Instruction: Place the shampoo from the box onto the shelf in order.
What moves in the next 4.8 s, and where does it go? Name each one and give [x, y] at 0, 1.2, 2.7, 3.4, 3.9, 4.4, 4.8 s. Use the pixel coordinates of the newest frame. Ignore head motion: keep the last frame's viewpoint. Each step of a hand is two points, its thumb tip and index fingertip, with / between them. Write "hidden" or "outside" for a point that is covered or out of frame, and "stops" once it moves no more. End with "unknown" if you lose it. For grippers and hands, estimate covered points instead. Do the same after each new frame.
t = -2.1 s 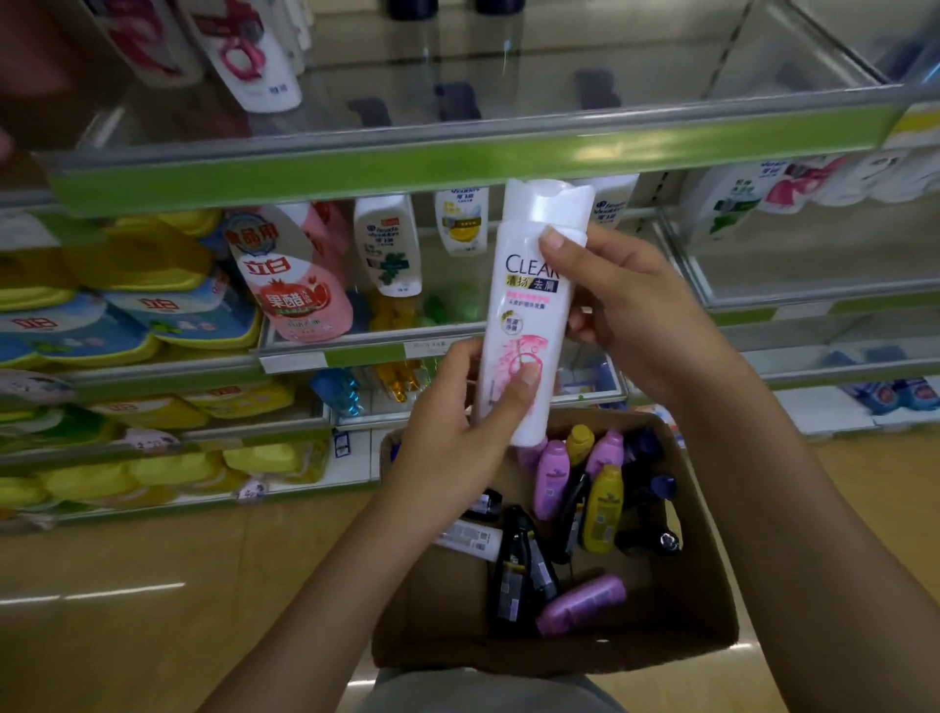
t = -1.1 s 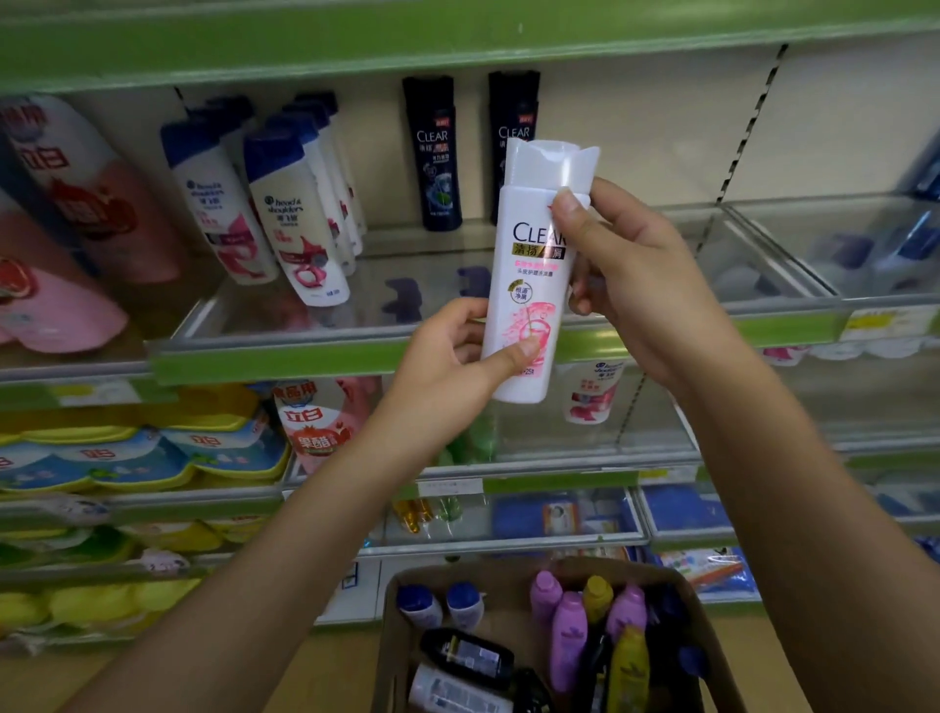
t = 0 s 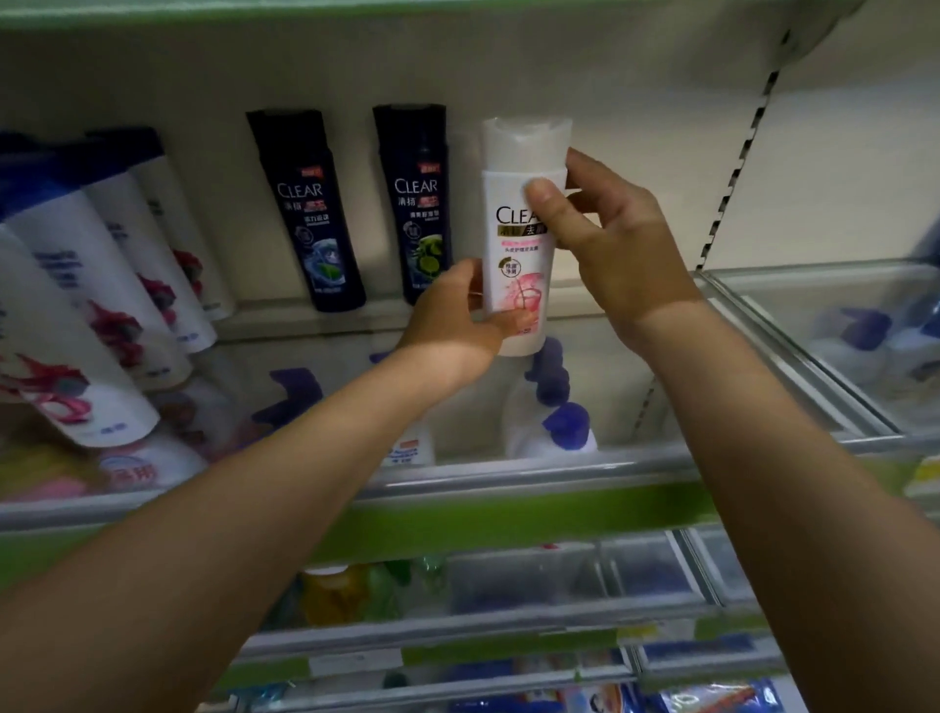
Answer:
white Clear shampoo bottle: [521, 238] [539, 194] hidden hidden hidden hidden hidden
left hand: [531, 307]/[509, 264] [528, 256]/[496, 238] outside outside outside outside outside
right hand: [534, 182]/[520, 160] [541, 160]/[548, 140] outside outside outside outside outside

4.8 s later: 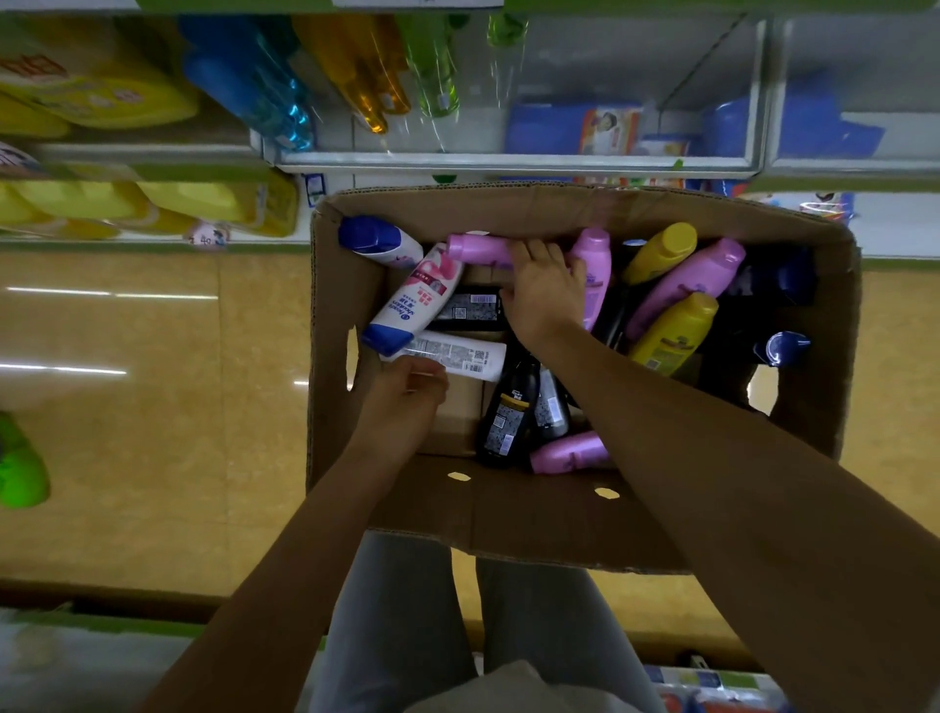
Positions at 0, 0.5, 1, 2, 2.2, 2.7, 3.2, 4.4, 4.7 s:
left hand: [443, 378]/[449, 366] [433, 375]/[439, 374] [436, 359]/[444, 350] unknown
right hand: [517, 285]/[515, 242] [508, 277]/[506, 243] [471, 277]/[489, 244] unknown

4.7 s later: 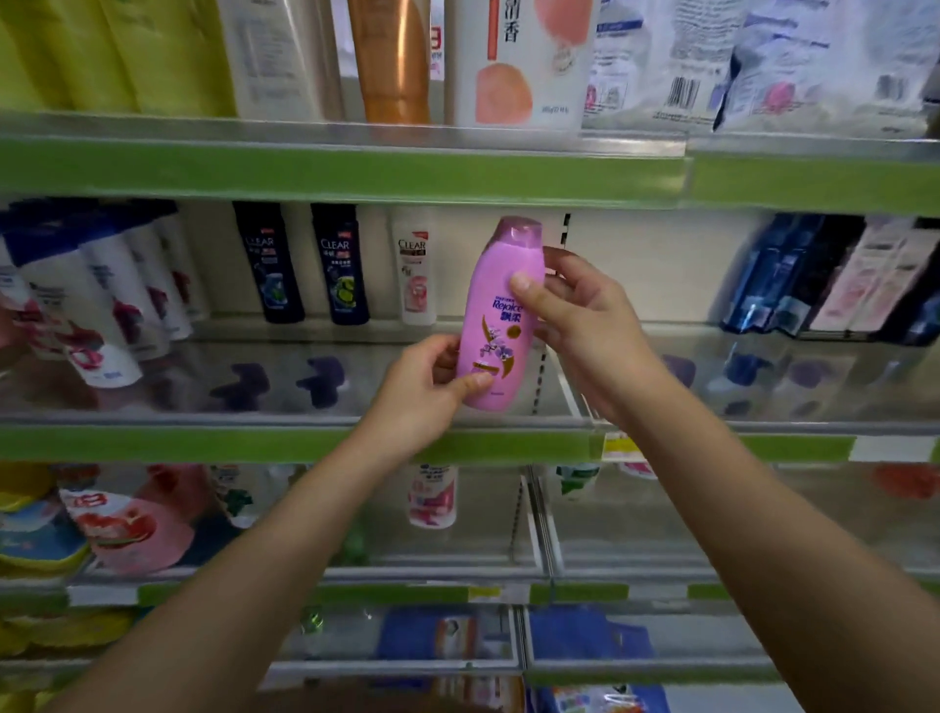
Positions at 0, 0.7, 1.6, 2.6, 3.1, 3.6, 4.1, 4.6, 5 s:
pink Rejoice shampoo bottle: [501, 315] [493, 282] [487, 268] stops
left hand: [490, 375]/[488, 347] [491, 324]/[489, 311] [483, 304]/[476, 294] [478, 310]/[467, 305] [391, 318]/[383, 305] [115, 528]/[119, 514] outside outside outside
right hand: [512, 284]/[510, 263] [498, 262]/[492, 244] [490, 241]/[498, 226] [488, 248]/[518, 233] [406, 282]/[422, 285] [172, 486]/[186, 482] outside outside outside

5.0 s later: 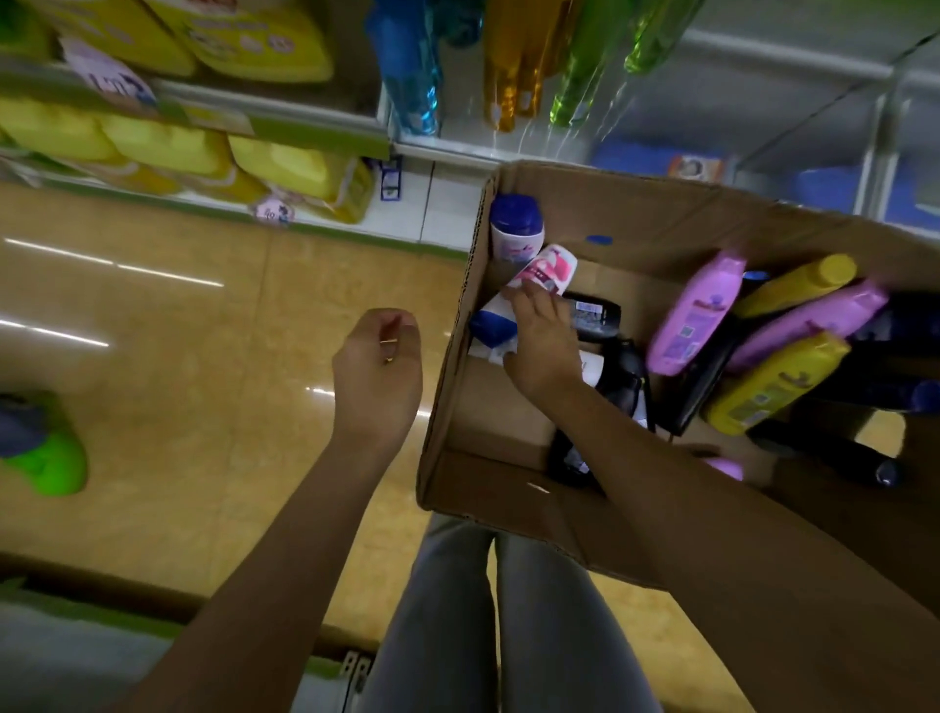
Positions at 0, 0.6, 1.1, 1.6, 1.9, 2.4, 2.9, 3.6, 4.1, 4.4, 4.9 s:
white and pink Head & Shoulders bottle with blue cap: [523, 294] [560, 284] [760, 270] hidden hidden hidden hidden hidden hidden hidden hidden
left hand: [405, 317]/[417, 314] [380, 288]/[405, 293] [584, 248]/[609, 244] unknown
right hand: [507, 353]/[509, 288] [544, 294]/[552, 255] [874, 230]/[823, 137] unknown

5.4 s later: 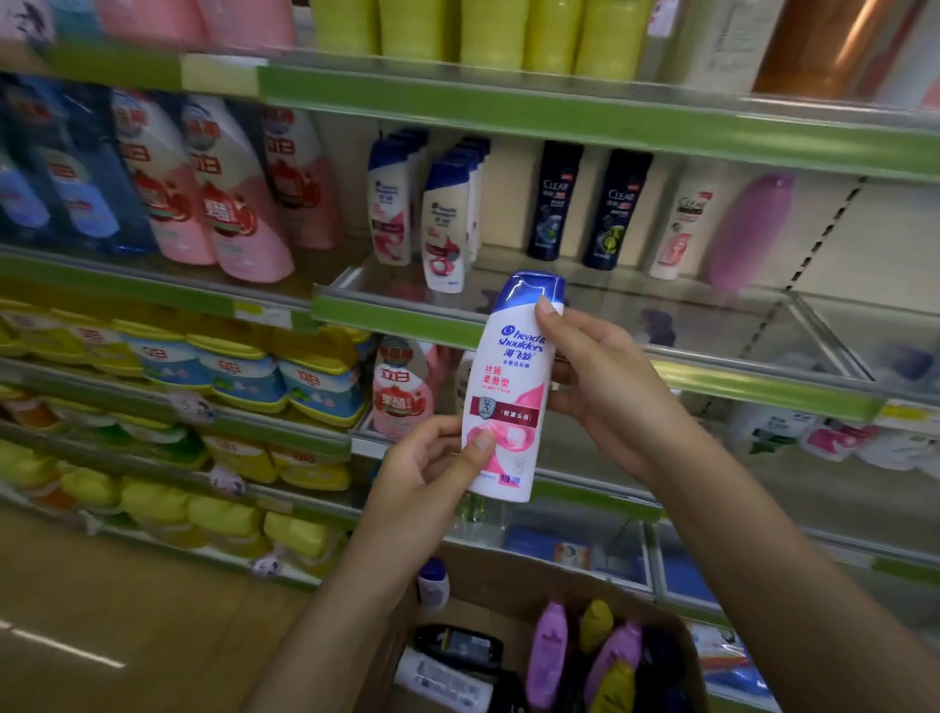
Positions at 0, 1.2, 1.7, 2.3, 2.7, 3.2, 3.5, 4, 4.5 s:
white and pink Head & Shoulders bottle with blue cap: [513, 387] [371, 320] [343, 254] [370, 209] [383, 224] [385, 216] [385, 215] [379, 234] [379, 234]
left hand: [495, 435]/[492, 424] [340, 344]/[348, 340] [313, 275]/[320, 268] [356, 248]/[354, 234] [373, 261]/[373, 245] [378, 257]/[374, 239] [377, 255]/[375, 240] [344, 240]/[339, 221] [478, 370]/[479, 357]
right hand: [534, 308]/[504, 325] [383, 259]/[371, 272] [351, 198]/[350, 210] [371, 168]/[372, 158] [379, 191]/[390, 176] [378, 184]/[399, 169] [379, 186]/[397, 174] [379, 200]/[403, 176] [514, 357]/[529, 329]

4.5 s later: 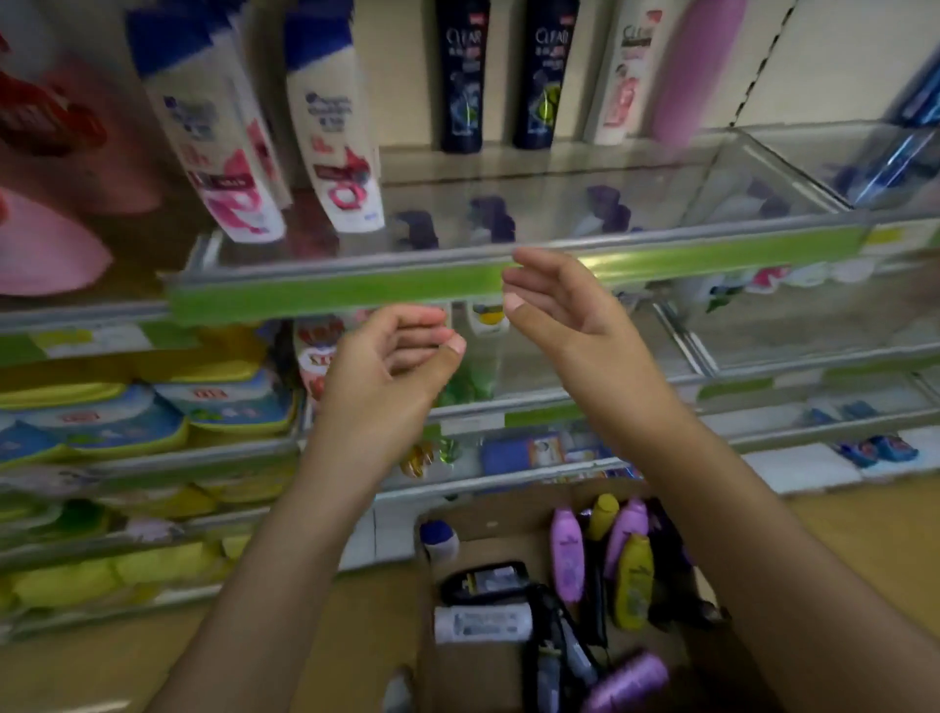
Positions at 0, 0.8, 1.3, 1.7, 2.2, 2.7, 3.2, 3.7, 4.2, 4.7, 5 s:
pink Rejoice shampoo bottle: [567, 554] [567, 554] [563, 542] [560, 530] [568, 535] [589, 498] [604, 478] [616, 467] [643, 393] [783, 306] [909, 181]
left hand: [462, 335]/[454, 315] [544, 564]/[544, 554] [523, 589]/[525, 581] [511, 602]/[513, 597] [528, 587]/[532, 581] [574, 536]/[570, 534] [644, 554]/[573, 520] [615, 560]/[601, 506] [643, 503]/[611, 429] [750, 422]/[719, 352] [827, 293]/[819, 243]
right hand: [506, 301]/[509, 253] [595, 533]/[589, 520] [545, 540]/[572, 538] [545, 528]/[572, 521] [556, 525]/[568, 512] [576, 477]/[575, 464] [594, 454]/[583, 429] [617, 422]/[586, 391] [660, 329]/[612, 314] [831, 230]/[738, 213] outside/[899, 87]

